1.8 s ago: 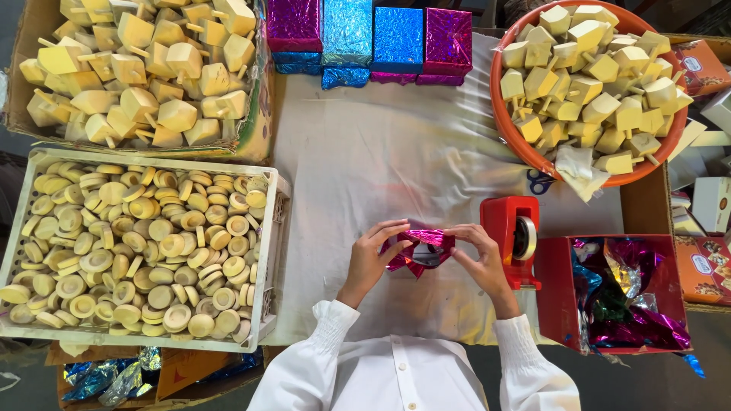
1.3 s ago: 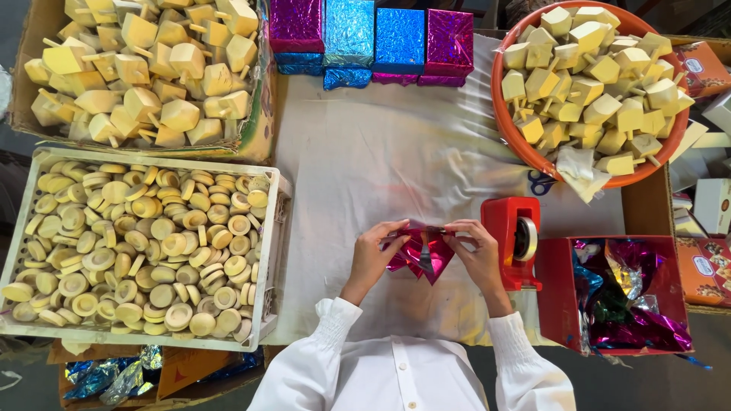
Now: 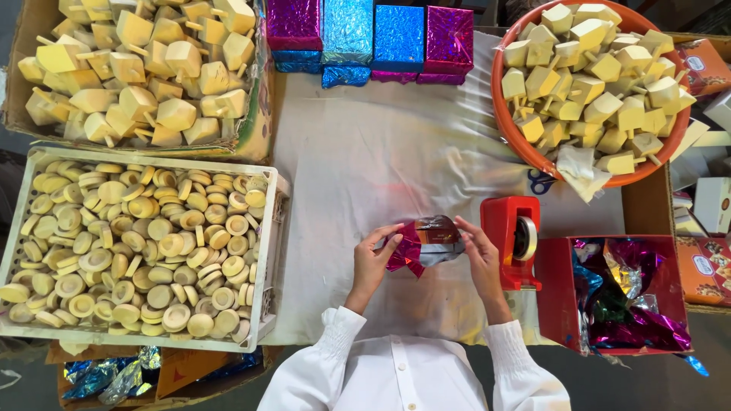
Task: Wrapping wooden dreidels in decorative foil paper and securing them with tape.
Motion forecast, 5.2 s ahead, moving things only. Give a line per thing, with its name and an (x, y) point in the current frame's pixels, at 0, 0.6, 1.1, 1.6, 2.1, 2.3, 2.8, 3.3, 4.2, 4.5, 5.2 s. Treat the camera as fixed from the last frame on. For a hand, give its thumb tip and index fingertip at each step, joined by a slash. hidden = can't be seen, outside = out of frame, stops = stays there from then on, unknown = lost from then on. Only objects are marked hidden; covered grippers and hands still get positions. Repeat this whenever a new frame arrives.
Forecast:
left hand: (400, 236)/(401, 224) (402, 233)/(404, 228) (417, 264)/(414, 235) (406, 241)/(401, 216) (398, 265)/(403, 248) (409, 259)/(408, 243) (396, 243)/(391, 226) (406, 245)/(394, 225) (412, 249)/(406, 244) (411, 242)/(406, 233) (413, 242)/(413, 219)
right hand: (464, 236)/(458, 218) (449, 240)/(443, 232) (449, 237)/(443, 228) (454, 242)/(463, 213) (449, 263)/(446, 243) (445, 260)/(444, 239) (453, 261)/(446, 241) (445, 247)/(444, 233) (444, 248)/(446, 241) (439, 245)/(444, 237) (437, 242)/(440, 219)

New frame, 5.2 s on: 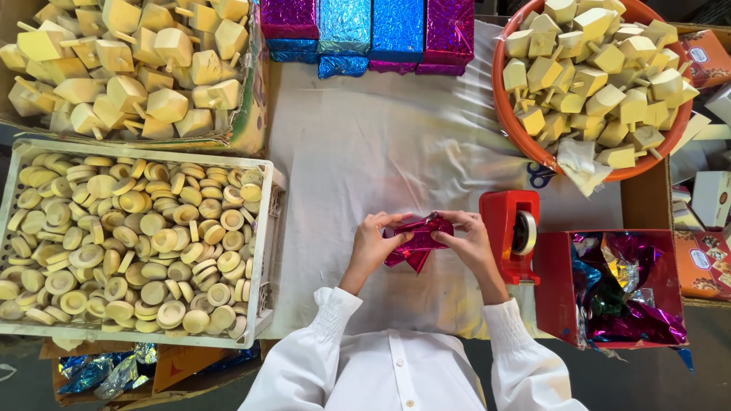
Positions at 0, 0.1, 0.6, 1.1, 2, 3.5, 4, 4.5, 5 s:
box in magenta foil: (417, 241) (417, 241) (418, 242) (419, 240) (420, 238) (414, 225) stops
left hand: (410, 237)/(410, 213) (411, 236)/(412, 216) (410, 229)/(412, 222) (413, 239)/(420, 222) (416, 237)/(415, 229) (420, 222)/(392, 190) (421, 212)/(391, 181) stops
right hand: (434, 236)/(437, 212) (436, 235)/(438, 215) (441, 235)/(435, 221) (439, 228)/(435, 215) (446, 238)/(436, 227) (411, 262)/(421, 236) (401, 273)/(421, 237) (449, 290)/(451, 274) (528, 268)/(532, 273)

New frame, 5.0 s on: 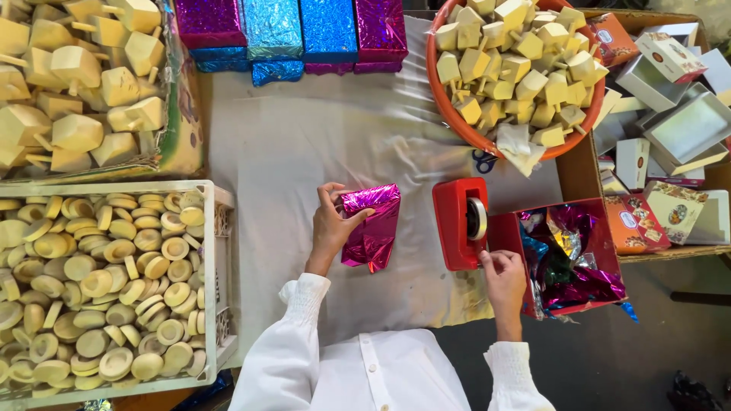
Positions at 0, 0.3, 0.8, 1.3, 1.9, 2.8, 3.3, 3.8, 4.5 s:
piece of clear tape: hidden (486, 248) (492, 241) (493, 264) (488, 273) (422, 277) (379, 216) (376, 213) hidden
right hand: (485, 252)/(489, 255) (486, 256)/(488, 255) (497, 252)/(496, 246) (493, 269)/(506, 264) (486, 274)/(498, 276) (419, 280)/(431, 276) (381, 216)/(393, 214) (379, 209)/(394, 214) (379, 208)/(392, 213)

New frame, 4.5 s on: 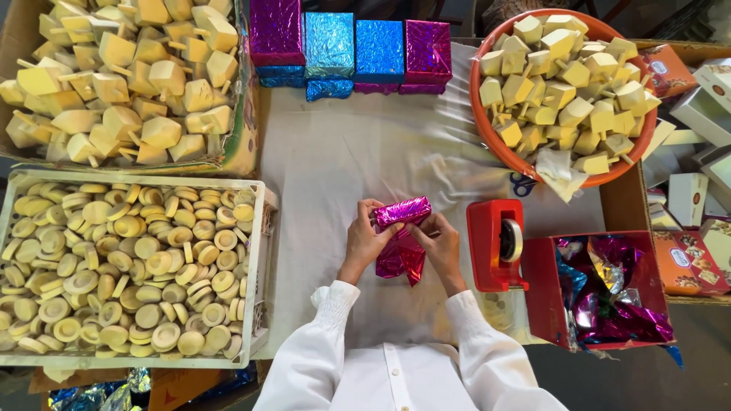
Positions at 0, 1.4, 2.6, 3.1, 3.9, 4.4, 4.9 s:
box in magenta foil: (401, 234) (418, 227) (410, 254) (415, 248) (431, 252) (415, 253) (431, 255)
left hand: (402, 223)/(378, 205) (389, 262)/(364, 230) (406, 267)/(391, 231) (391, 248)/(384, 224) (416, 247)/(426, 234) (376, 237)/(370, 228) (426, 240)/(429, 234)
right hand: (412, 224)/(425, 230) (422, 256)/(431, 238) (418, 265)/(426, 230) (421, 258)/(435, 223) stops

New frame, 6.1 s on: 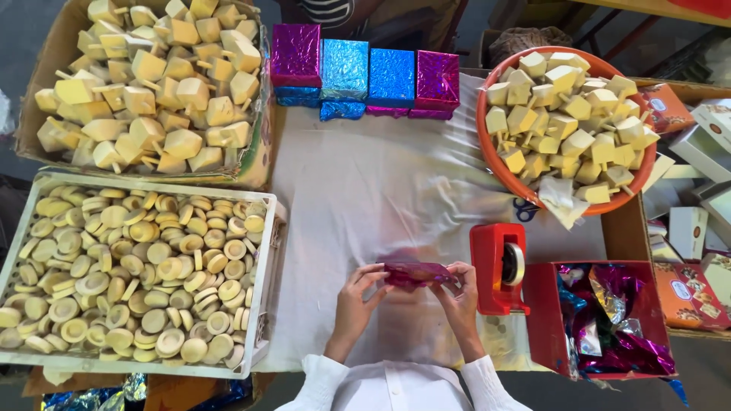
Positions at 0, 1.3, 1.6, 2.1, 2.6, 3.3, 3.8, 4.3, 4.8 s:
left hand: (390, 287)/(385, 271) (398, 296)/(392, 274) (402, 286)/(393, 272) (417, 294)/(409, 278) (430, 293)/(418, 283) (448, 275)/(452, 269) (386, 280)/(387, 272) (392, 305)/(385, 279) (385, 270)/(383, 261)
right hand: (430, 283)/(449, 270) (429, 293)/(436, 273) (415, 300)/(433, 272) (421, 292)/(438, 267) (422, 294)/(440, 263) (424, 290)/(444, 265) (426, 291)/(447, 274) (429, 293)/(450, 275) (429, 293)/(440, 275)

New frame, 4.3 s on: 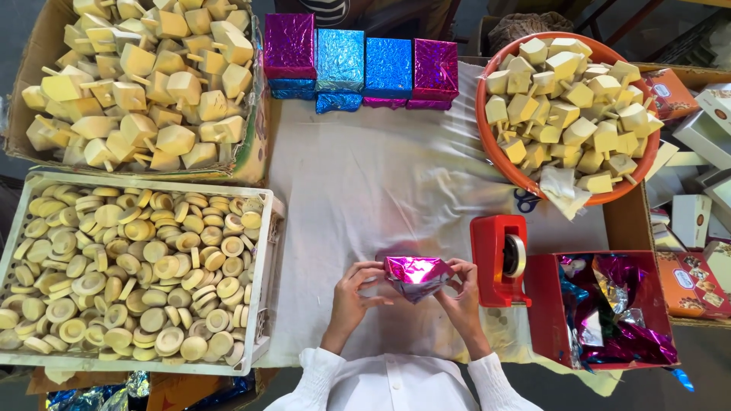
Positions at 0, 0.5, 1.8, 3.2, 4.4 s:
left hand: (392, 298)/(385, 272) (385, 263)/(383, 253) (390, 274)/(395, 263) (381, 269)/(379, 247) (398, 295)/(389, 276)
right hand: (430, 286)/(451, 267) (430, 286)/(442, 267) (431, 280)/(436, 264) (437, 270)/(438, 263) (445, 289)/(445, 266)

